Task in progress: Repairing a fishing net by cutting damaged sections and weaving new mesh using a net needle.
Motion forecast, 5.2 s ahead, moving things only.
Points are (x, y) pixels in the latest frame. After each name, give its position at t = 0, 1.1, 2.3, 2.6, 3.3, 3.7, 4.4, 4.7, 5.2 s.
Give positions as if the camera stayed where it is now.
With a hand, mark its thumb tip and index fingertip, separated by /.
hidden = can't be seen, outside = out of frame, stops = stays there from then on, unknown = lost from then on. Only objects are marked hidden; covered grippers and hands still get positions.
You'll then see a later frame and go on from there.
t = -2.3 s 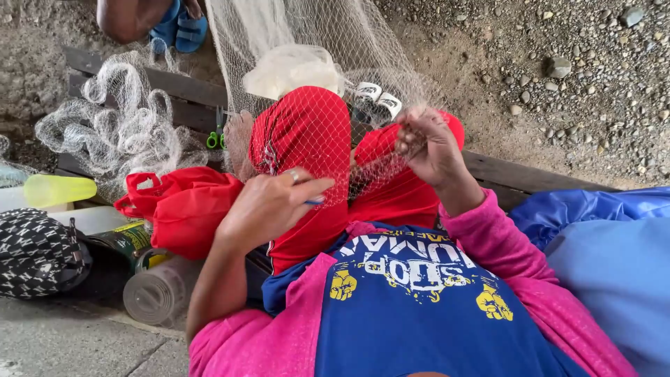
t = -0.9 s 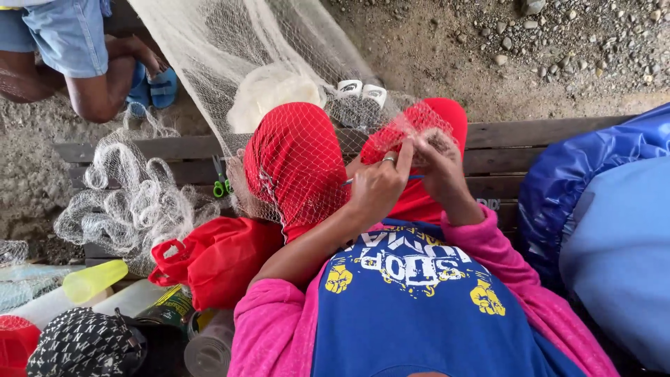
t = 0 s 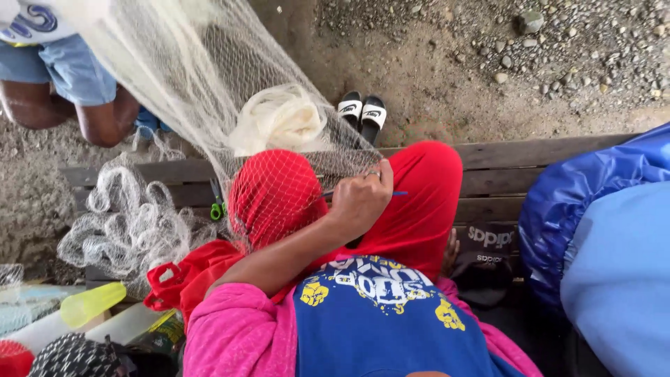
white fishing net: (256, 105) (279, 183) (296, 216) (288, 209) (265, 220) (265, 213) (262, 235) (257, 222) (261, 217)
blue net needle: (363, 194) (345, 281) (257, 304) (235, 302) (218, 286) (208, 276) (189, 216) hidden hidden
left hand: (371, 176)/(384, 163) (359, 265)/(371, 247) (281, 288)/(283, 284) (247, 291)/(248, 289) (231, 281)/(226, 266) (234, 275)/(237, 265) (196, 222)/(204, 217) (216, 215)/(215, 213) (212, 214)/(212, 212)
right hand: (452, 210)/(451, 214) (392, 191)/(376, 190) (367, 235)/(372, 232) (355, 229)/(360, 240) (316, 236)/(315, 239) (308, 243)/(296, 230) (330, 254)/(324, 249) (334, 246)/(327, 250) (344, 247)/(333, 252)

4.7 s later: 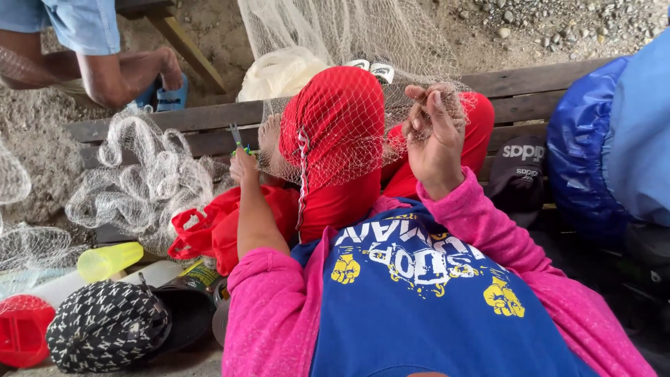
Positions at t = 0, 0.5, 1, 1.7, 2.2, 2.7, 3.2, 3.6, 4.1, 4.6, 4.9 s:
white fishing net: (351, 79) (357, 70) (349, 74) (348, 77) (355, 81) (366, 83) stops
blue net needle: hidden hidden hidden hidden (233, 150) (321, 167) (322, 160) (322, 160) (321, 162) (320, 163) (313, 169)
green-handled scissors: (240, 145) (246, 146) (249, 144) (241, 148) (238, 138) (356, 141) (366, 135) (365, 134) (363, 136) (360, 137) (347, 141)
left hand: (250, 157)/(248, 157) (246, 157)/(245, 156) (248, 156)/(247, 155) (249, 157)/(243, 153) (249, 147)/(240, 139) (334, 148)/(344, 122) (347, 149)/(354, 117) (351, 149)/(354, 116) (347, 151)/(353, 119) (348, 154)/(352, 122) (335, 157)/(338, 128)
right hand: (435, 93)/(428, 99) (447, 92)/(438, 95) (441, 101)/(429, 108) (449, 96)/(437, 105) (446, 111)/(435, 122) (436, 114)/(414, 118) (435, 126)/(422, 122) (435, 121)/(426, 121) (440, 125)/(427, 124) (431, 128)/(418, 127) (447, 111)/(428, 121)

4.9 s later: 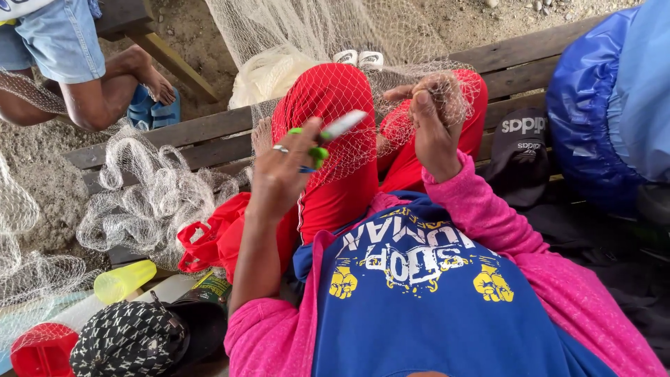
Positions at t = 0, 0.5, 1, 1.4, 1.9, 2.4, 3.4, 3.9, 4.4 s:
white fishing net: (340, 73) (333, 71) (336, 72) (345, 67) (356, 62) (354, 62) (350, 68) stops
blue net needle: (298, 169) (255, 164) (228, 160) (347, 99) (399, 86) (408, 87) (513, 168) (529, 179) (538, 186)
green-handled scissors: (325, 136) (232, 169) (241, 176) stops
left hand: (320, 154)/(317, 124) (232, 181)/(227, 179) (203, 134)/(190, 126) (350, 106)/(353, 80) (386, 97)/(408, 72) (392, 97)/(410, 80) (531, 188)/(541, 184) (550, 194)/(557, 192) (555, 193)/(568, 197)
right hand: (425, 91)/(408, 104) (435, 73)/(422, 82) (420, 77)/(424, 73) (438, 74)/(429, 76) (450, 74)/(441, 79) (442, 76)/(427, 94) (414, 84)/(415, 73) (423, 80)/(421, 73) (444, 67)/(440, 73)

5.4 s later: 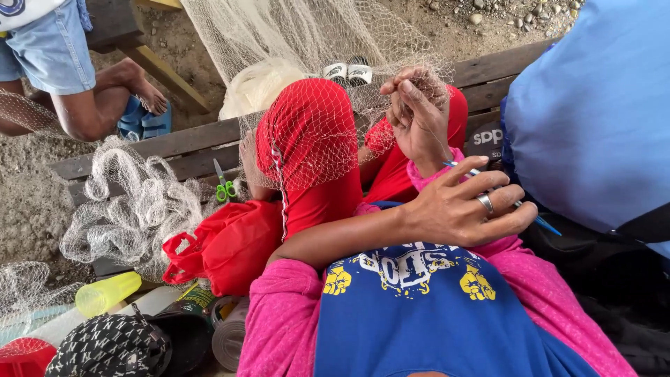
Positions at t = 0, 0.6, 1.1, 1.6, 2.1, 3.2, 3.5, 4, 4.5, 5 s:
white fishing net: (325, 79) (324, 79) (325, 78) (323, 77) (325, 75) (320, 68) (319, 68) (314, 70) (308, 73) (320, 71)
blue net needle: (502, 197) (506, 204) (505, 199) (508, 182) (482, 223) (373, 83) (372, 84) (375, 89) stops
left hand: (523, 202)/(529, 209) (526, 217)/(528, 220) (526, 207)/(531, 212) (526, 188)/(535, 192) (477, 219)/(501, 215) (368, 90)/(372, 76) (371, 91)/(373, 78) (374, 96)/(373, 82) (372, 105)/(383, 93) (373, 98)/(380, 85)
right hand: (403, 83)/(402, 82) (394, 95)/(395, 82) (409, 68)/(412, 67) (413, 49)/(413, 50) (427, 59)/(418, 61) (425, 62)/(424, 70) (423, 64)/(421, 68) (389, 85)/(391, 85) (375, 103)/(368, 98) (392, 87)/(392, 82)

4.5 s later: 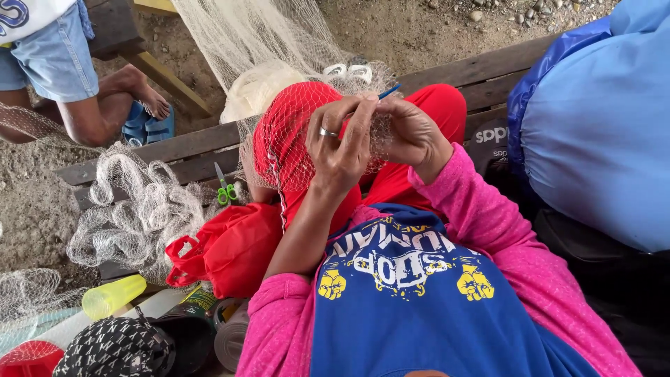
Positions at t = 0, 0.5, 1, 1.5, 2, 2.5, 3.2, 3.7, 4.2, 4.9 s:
white fishing net: (304, 79) (315, 77) (310, 77) (316, 75) (322, 78) stops
blue net needle: (372, 102) (369, 99) (373, 96) (384, 90) (473, 155) (489, 170) (506, 149) (509, 150) (517, 172) (519, 181)
left hand: (365, 110)/(376, 99) (366, 103)/(372, 90) (369, 104)/(370, 86) (388, 100)/(390, 76) (497, 175)/(502, 171) (511, 187)/(516, 187) (523, 155)/(534, 156) (524, 157)/(537, 159) (539, 180)/(550, 181) (547, 194)/(547, 194)
right hand: (372, 107)/(364, 102) (387, 91)/(387, 86) (382, 98)/(378, 96) (400, 88)/(403, 77) (403, 81)/(409, 77) (386, 103)/(400, 88) (381, 97)/(399, 84) (384, 97)/(398, 87) stops

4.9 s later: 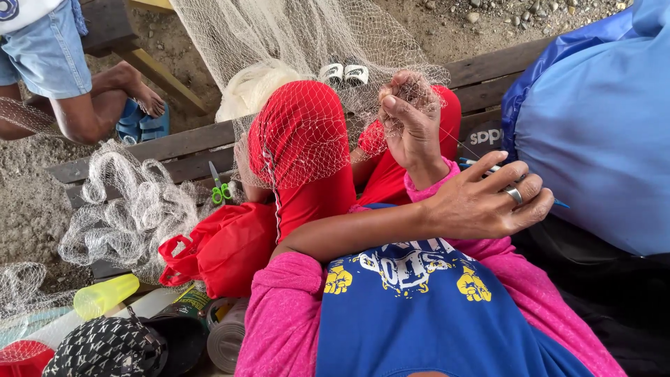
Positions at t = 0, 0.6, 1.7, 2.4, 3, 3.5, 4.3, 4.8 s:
white fishing net: (319, 79) (311, 76) (313, 73) (275, 46) (302, 63) (311, 82) (304, 63) (304, 68)
blue net needle: (515, 181) (344, 123) (361, 106) (343, 64) (338, 101) (244, 52) (290, 99) (316, 121)
left hand: (543, 195)/(543, 195) (358, 142)/(347, 116) (357, 115)/(363, 97) (334, 71)/(335, 68) (377, 107)/(383, 99) (203, 62)/(196, 51) (307, 99)/(333, 97) (352, 145)/(363, 132)
right hand: (385, 99)/(396, 84) (377, 111)/(377, 77) (366, 111)/(385, 70) (358, 107)/(369, 54) (357, 108)/(363, 62) (361, 106)/(367, 56) (354, 116)/(361, 59) (357, 118)/(351, 69)

